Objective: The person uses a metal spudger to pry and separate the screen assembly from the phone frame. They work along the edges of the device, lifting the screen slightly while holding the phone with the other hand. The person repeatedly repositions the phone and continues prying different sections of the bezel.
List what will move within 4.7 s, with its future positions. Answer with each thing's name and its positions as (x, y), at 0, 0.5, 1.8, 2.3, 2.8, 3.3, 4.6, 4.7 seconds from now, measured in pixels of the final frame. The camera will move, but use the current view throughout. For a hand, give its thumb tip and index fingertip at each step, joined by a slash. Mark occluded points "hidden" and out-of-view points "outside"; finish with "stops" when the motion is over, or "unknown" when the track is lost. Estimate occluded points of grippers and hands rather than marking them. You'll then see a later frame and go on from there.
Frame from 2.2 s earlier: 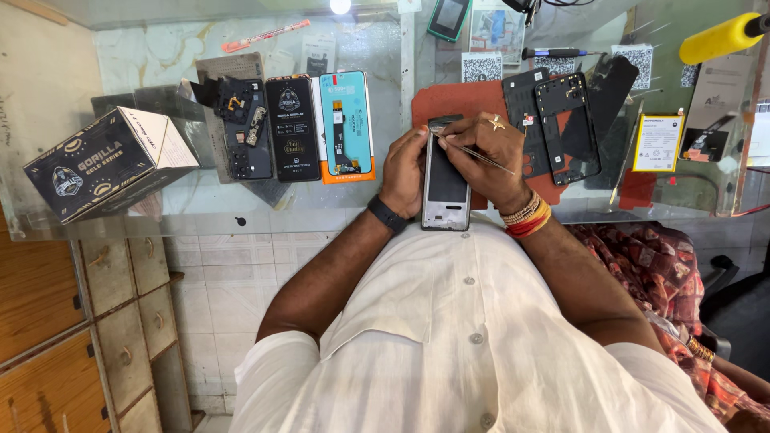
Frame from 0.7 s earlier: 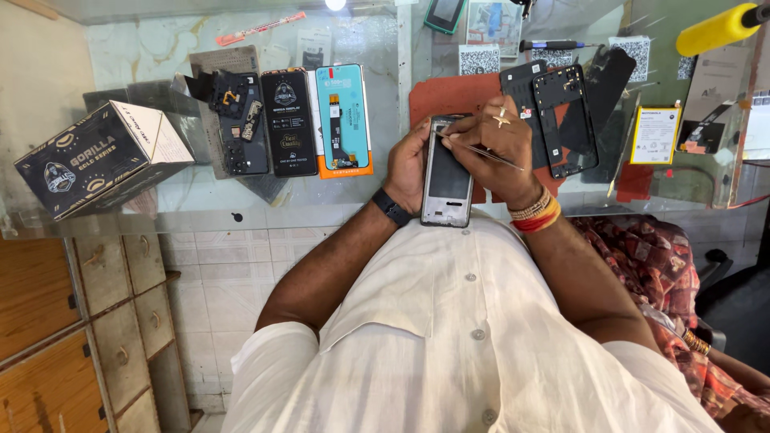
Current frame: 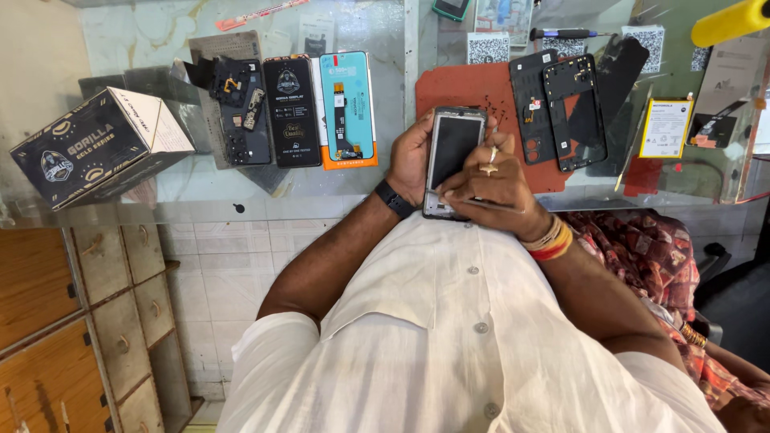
metal tweezers-like pry tool: (487, 204) (490, 160) (484, 157) (484, 160) (486, 157) stops
right hand: (446, 202)/(452, 202) (448, 153)/(460, 151) (453, 128)/(464, 132) stops

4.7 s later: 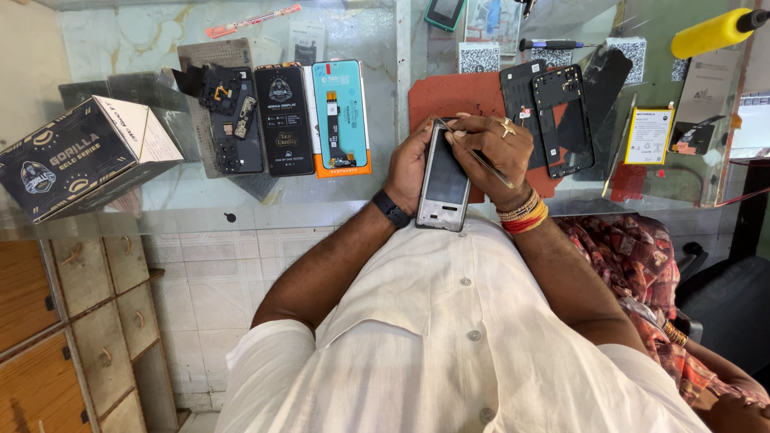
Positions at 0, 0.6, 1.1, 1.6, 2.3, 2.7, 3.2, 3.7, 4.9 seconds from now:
silver and black phone frame: (445, 176) (445, 175) (447, 175) (448, 163) (459, 145) (437, 124) (442, 142) (440, 141) (435, 145)
metal tweezers-like pry tool: (480, 159) (481, 170) (485, 173) (477, 200) (471, 209) (526, 167) (461, 161) (457, 154) (456, 160)
left hand: (430, 126)/(449, 129) (431, 120)/(444, 132) (431, 119)/(456, 123) (433, 107)/(461, 113) (448, 84)/(486, 90) (407, 70)/(441, 64) (398, 111)/(417, 95) (398, 116)/(417, 84) (399, 112)/(425, 90)
right hand: (447, 135)/(463, 141) (442, 148)/(456, 154) (443, 157)/(458, 166) (436, 190)/(451, 197) (434, 212)/(442, 212) (487, 157)/(502, 155) (436, 149)/(437, 136) (434, 146)/(439, 139) (431, 152)/(436, 147)

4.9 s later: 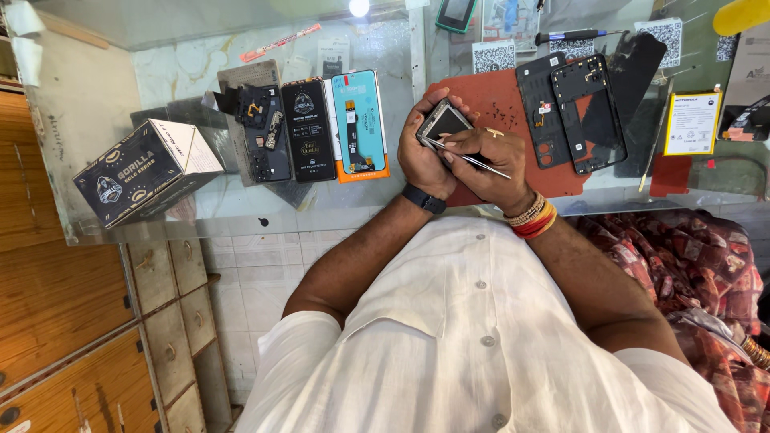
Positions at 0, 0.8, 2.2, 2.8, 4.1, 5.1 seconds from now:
metal tweezers-like pry tool: (473, 160) (474, 158) (481, 151) (480, 150) (473, 148) (476, 142)
left hand: (418, 116)/(442, 93) (419, 116)/(444, 93) (417, 116)/(443, 95) (416, 118)/(443, 95) (423, 134)/(433, 125) (423, 135)/(432, 127)
right hand: (448, 153)/(452, 147) (450, 151)/(452, 146) (456, 141)/(458, 139) (460, 140)/(461, 136) (451, 144)/(453, 136) (458, 136)/(453, 127)

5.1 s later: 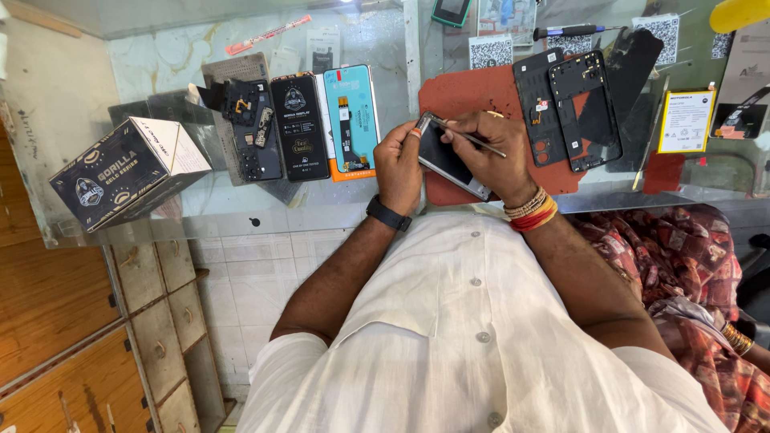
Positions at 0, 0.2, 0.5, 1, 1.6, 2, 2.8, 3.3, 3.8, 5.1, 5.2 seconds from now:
silver and black phone frame: (449, 156) (449, 157) (446, 158) (442, 157) (449, 157) (453, 169) stops
metal tweezers-like pry tool: (472, 140) (469, 141) (461, 155) (458, 162) (481, 167) (495, 173) (493, 182) (493, 183) (488, 179) (476, 162) (484, 168)
left hand: (417, 131)/(427, 123) (417, 131)/(427, 123) (416, 132)/(426, 122) (417, 134)/(425, 123) (424, 129)/(426, 116) (427, 128)/(426, 120) (430, 129)/(429, 126) (430, 128)/(429, 126) (432, 129)/(429, 126) (439, 128)/(434, 125) (439, 127)/(434, 125)
right hand: (453, 133)/(449, 124) (451, 134)/(448, 126) (446, 140)/(449, 138) (441, 142)/(448, 138) (460, 148)/(468, 144) (474, 155)/(480, 151) (476, 169)/(483, 165) (477, 168)/(485, 167) (474, 166)/(478, 161) (463, 150)/(469, 148) (467, 149)/(473, 147)

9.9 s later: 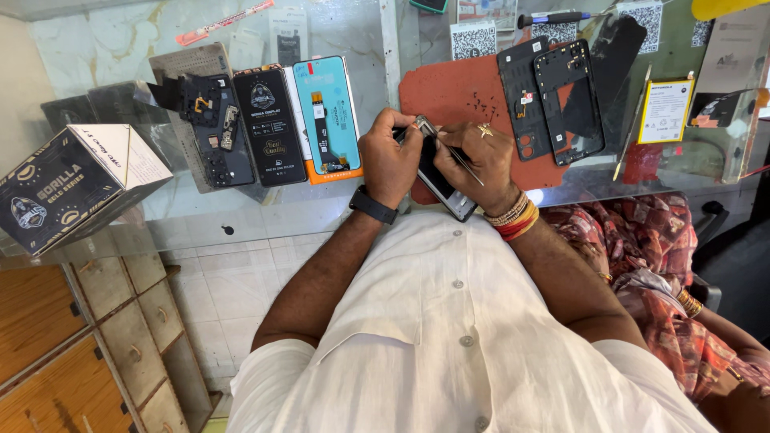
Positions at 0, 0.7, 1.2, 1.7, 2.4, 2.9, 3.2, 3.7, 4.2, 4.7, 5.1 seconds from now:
silver and black phone frame: (439, 170) (443, 168) (443, 167) (443, 168) (441, 166) (443, 166) (443, 166) (436, 155) (440, 152) (442, 163) (455, 164)
metal tweezers-like pry tool: (457, 158) (474, 135) (472, 119) (467, 96) (472, 92) (473, 90) (467, 91) (555, 84) (500, 128) (505, 116) (496, 162)
left hand: (415, 124)/(411, 123) (418, 121)/(411, 119) (417, 121)/(412, 119) (422, 129)/(412, 119) (420, 130)/(413, 119) (420, 128)/(413, 116) (421, 129)/(414, 119) (424, 107)/(415, 105) (437, 83)/(429, 87) (435, 117)/(431, 109) (338, 133)/(366, 103)
right hand: (441, 140)/(447, 138) (453, 127)/(455, 128) (447, 115)/(449, 116) (441, 102)/(444, 106) (449, 93)/(448, 97) (450, 93)/(453, 97) (444, 91)/(447, 93) (533, 98)/(514, 109) (470, 139)/(479, 124) (475, 132)/(473, 117) (488, 143)/(480, 136)

